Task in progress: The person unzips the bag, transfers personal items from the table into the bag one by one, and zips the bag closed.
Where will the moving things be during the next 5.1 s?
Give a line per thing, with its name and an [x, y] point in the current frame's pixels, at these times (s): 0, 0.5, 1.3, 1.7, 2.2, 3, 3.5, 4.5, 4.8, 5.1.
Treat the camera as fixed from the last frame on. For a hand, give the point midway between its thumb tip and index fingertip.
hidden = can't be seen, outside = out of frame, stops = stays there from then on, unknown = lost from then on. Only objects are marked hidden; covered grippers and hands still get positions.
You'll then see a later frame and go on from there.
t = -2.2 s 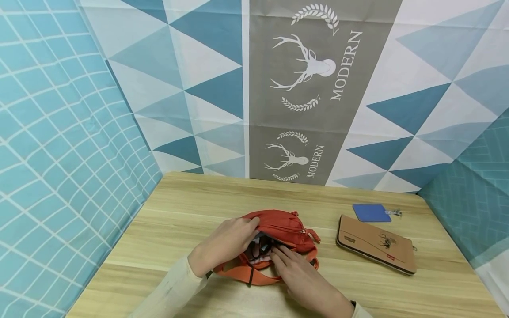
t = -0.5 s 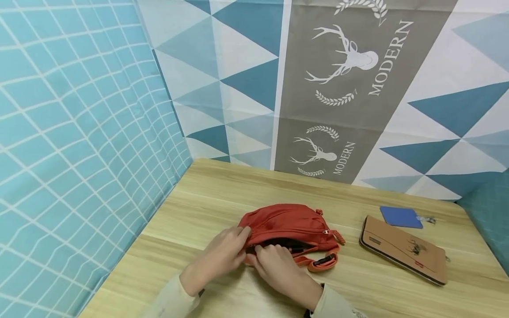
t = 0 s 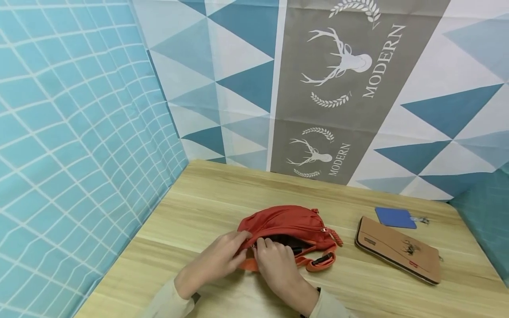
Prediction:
red waist bag: [285, 235] [286, 235] [287, 233] [286, 232] [287, 234] [297, 236] [291, 234] [287, 232] stops
left hand: [245, 247] [246, 246] [246, 249] [239, 243] [238, 242] [268, 239] [328, 256] [321, 249] [315, 249] [309, 247]
right hand: [252, 252] [259, 255] [282, 257] [302, 252] [334, 257] [337, 249] [329, 254] stops

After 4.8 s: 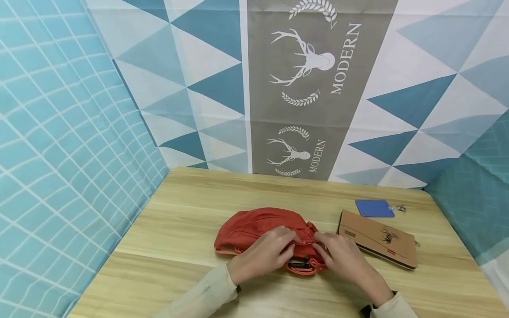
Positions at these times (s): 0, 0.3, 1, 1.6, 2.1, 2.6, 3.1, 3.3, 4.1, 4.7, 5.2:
red waist bag: [266, 233] [267, 234] [268, 235] [270, 235] [269, 236] [269, 236] [271, 234] stops
left hand: [294, 247] [287, 245] [258, 239] [231, 235] [209, 233] [220, 236] [250, 227] [253, 216] [256, 204] [256, 207] [254, 208]
right hand: [311, 250] [311, 251] [311, 252] [311, 253] [312, 251] [312, 250] [274, 256] [258, 255] [262, 260] [325, 236] [349, 236]

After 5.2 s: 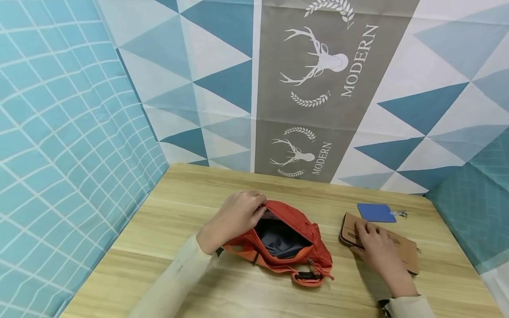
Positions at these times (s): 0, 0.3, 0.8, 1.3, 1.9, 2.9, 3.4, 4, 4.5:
brown zip wallet: [379, 243] [381, 242] [382, 242] [385, 243] [367, 230] [315, 244] [283, 252] [278, 242] [278, 238]
left hand: [260, 210] [255, 212] [247, 219] [259, 216] [259, 217] [259, 217] [261, 218] [266, 226] [264, 227]
right hand: [352, 240] [355, 227] [359, 227] [366, 235] [375, 235] [329, 255] [301, 260] [297, 249] [293, 246]

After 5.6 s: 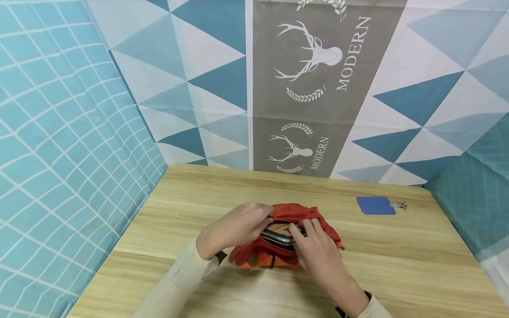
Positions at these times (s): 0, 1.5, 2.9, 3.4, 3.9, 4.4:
red waist bag: [284, 235] [290, 246] [291, 243] [284, 228] stops
brown zip wallet: [280, 234] [289, 246] [289, 243] [286, 228] stops
right hand: [289, 237] [273, 252] [262, 266] [270, 258] [277, 247] [328, 207]

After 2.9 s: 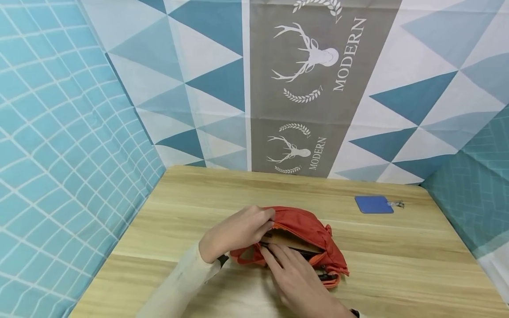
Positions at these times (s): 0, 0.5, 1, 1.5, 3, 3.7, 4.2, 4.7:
red waist bag: [290, 243] [283, 228] stops
brown zip wallet: [289, 243] [285, 228] stops
blue badge holder with clip: [374, 204] [374, 204] [374, 204] [374, 204] [377, 208] [381, 205] [384, 199] [376, 188]
right hand: [262, 267] [270, 259] [277, 247] [326, 207] [391, 223] [394, 218] [392, 208] [384, 192]

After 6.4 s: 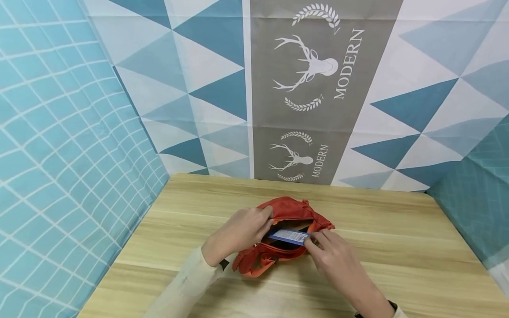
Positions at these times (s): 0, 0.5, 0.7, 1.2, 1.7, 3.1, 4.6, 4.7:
blue badge holder with clip: [289, 237] [290, 233] [290, 233] [288, 231] stops
left hand: [266, 224] [266, 225] [267, 225] [267, 226] [268, 227] [266, 228] [250, 230] [245, 233]
right hand: [305, 247] [303, 243] [300, 242] [284, 246] [294, 243] [280, 243] [244, 265] [239, 263]

